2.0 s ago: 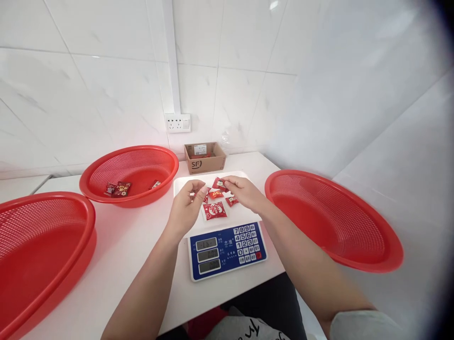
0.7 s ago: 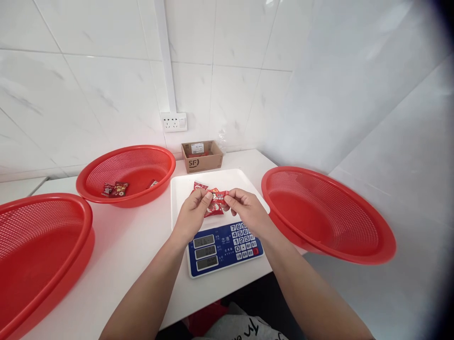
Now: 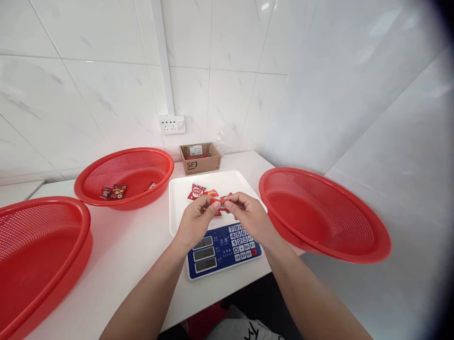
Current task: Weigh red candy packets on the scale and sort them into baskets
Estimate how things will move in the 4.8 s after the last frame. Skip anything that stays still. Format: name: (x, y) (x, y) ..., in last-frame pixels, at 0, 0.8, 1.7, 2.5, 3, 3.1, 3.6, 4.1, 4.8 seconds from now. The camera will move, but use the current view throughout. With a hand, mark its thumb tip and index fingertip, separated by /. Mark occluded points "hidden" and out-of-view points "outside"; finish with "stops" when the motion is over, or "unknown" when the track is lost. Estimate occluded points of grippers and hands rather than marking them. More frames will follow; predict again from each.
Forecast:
left hand: (219, 201)/(220, 208) (218, 199)/(217, 209) (216, 198)/(215, 212) (220, 203)/(219, 209) (223, 205)/(221, 209) (225, 207)/(221, 210) (217, 201)/(217, 208) (227, 207)/(224, 210) (222, 204)/(219, 213)
right hand: (225, 201)/(224, 205) (226, 201)/(223, 207) (223, 205)/(223, 216) (223, 205)/(222, 214) (222, 204)/(220, 210) (224, 204)/(221, 209) (226, 205)/(222, 214) (227, 202)/(228, 210) (226, 205)/(229, 220)

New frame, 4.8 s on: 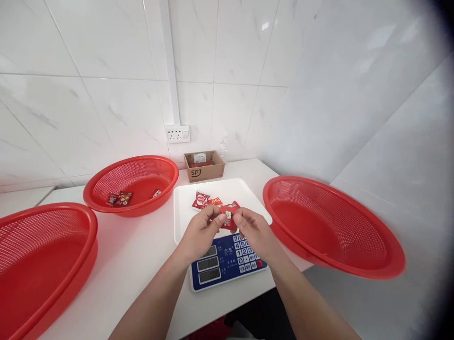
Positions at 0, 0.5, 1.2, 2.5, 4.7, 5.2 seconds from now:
red plastic basket: (131, 184) (131, 184) (131, 184) (131, 184) outside (2, 223)
red plastic basket: (37, 268) (37, 268) (37, 268) (37, 268) (37, 268) (63, 265)
large red KitKat packet: hidden (211, 214) hidden (215, 217) (219, 209) (219, 209)
left hand: (227, 213)/(224, 222) (233, 220)/(229, 237) (230, 220)/(223, 236) (221, 221)/(216, 200) (67, 217)/(63, 206) unknown
right hand: (231, 214)/(233, 229) (236, 208)/(240, 225) (230, 208)/(233, 224) (242, 207)/(236, 202) unknown

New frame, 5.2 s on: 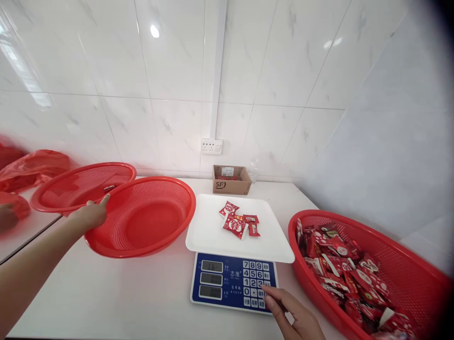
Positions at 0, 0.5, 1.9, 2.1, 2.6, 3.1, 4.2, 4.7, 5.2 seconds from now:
red plastic basket: (109, 229) (131, 232) (131, 232) (131, 232) (131, 232) (131, 232) (128, 227) (161, 193) (162, 183)
small orange candy packet: hidden hidden hidden hidden (225, 223) (225, 223) (225, 223) (182, 199) (185, 190)
right hand: (266, 300)/(259, 290) (267, 303)/(260, 292) (270, 307)/(258, 296) (277, 312)/(264, 300) (265, 312)/(253, 300) (260, 304)/(249, 295) (261, 297)/(253, 287) unknown

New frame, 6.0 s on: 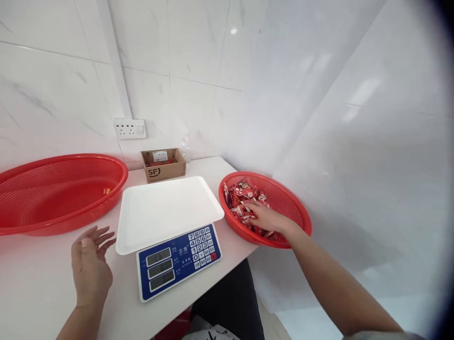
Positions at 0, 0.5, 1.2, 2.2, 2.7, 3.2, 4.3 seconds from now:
red KitKat packet: hidden hidden (201, 185) (168, 206) stops
red candy packet with dark label: hidden hidden (208, 199) (179, 210) stops
red candy packet: hidden hidden hidden hidden (264, 190) (184, 192) (174, 203)
right hand: (247, 218)/(241, 204) (256, 220)/(241, 206) (209, 182)/(204, 180) unknown

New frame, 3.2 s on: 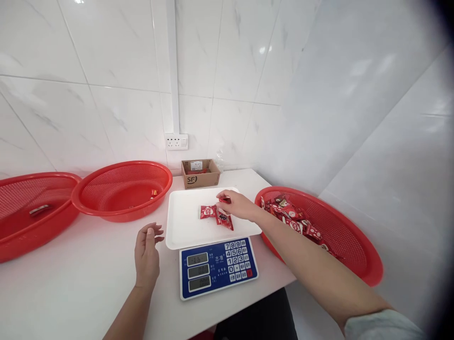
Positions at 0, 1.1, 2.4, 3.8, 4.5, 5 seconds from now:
red candy packet with dark label: (224, 219) (224, 219) (229, 230) hidden hidden hidden
red candy packet: (224, 199) (214, 209) (209, 196) (199, 199) stops
left hand: (150, 228)/(157, 225) (150, 228)/(155, 225) (228, 216)/(223, 209) (236, 223)/(231, 210) (230, 226)/(226, 215) (193, 239)/(196, 230)
right hand: (218, 204)/(218, 200) (234, 201)/(227, 196) (319, 247)/(308, 240) (314, 232)/(305, 220) (285, 234)/(275, 213) (295, 212)/(285, 205)

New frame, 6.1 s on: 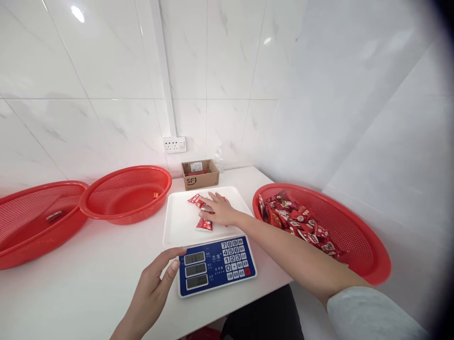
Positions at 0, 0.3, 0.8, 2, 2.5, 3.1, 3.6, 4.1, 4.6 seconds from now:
red KitKat packet: (205, 223) (205, 223) (205, 223) (205, 223) (205, 223) (213, 228) (216, 221) (219, 221) (220, 218)
red candy packet: (196, 200) (196, 200) (196, 200) (192, 205) (203, 210) hidden hidden hidden hidden
dark red candy packet: (207, 209) (206, 211) (213, 208) (221, 209) (218, 207) (221, 212) (213, 206) (215, 203) hidden
left hand: (177, 260)/(186, 252) (172, 262)/(180, 253) (196, 232)/(194, 211) (227, 216)/(223, 201) (216, 211)/(207, 196) (227, 226)/(226, 204) (214, 199)/(211, 198) (225, 221)/(213, 198) (226, 216)/(221, 203)
right hand: (198, 215)/(200, 199) (197, 217)/(197, 211) (260, 264)/(246, 251) (264, 270)/(257, 267) (259, 271)/(252, 269) (256, 271)/(249, 270) (259, 269)/(253, 267) (255, 270)/(248, 268) (256, 272)/(249, 270)

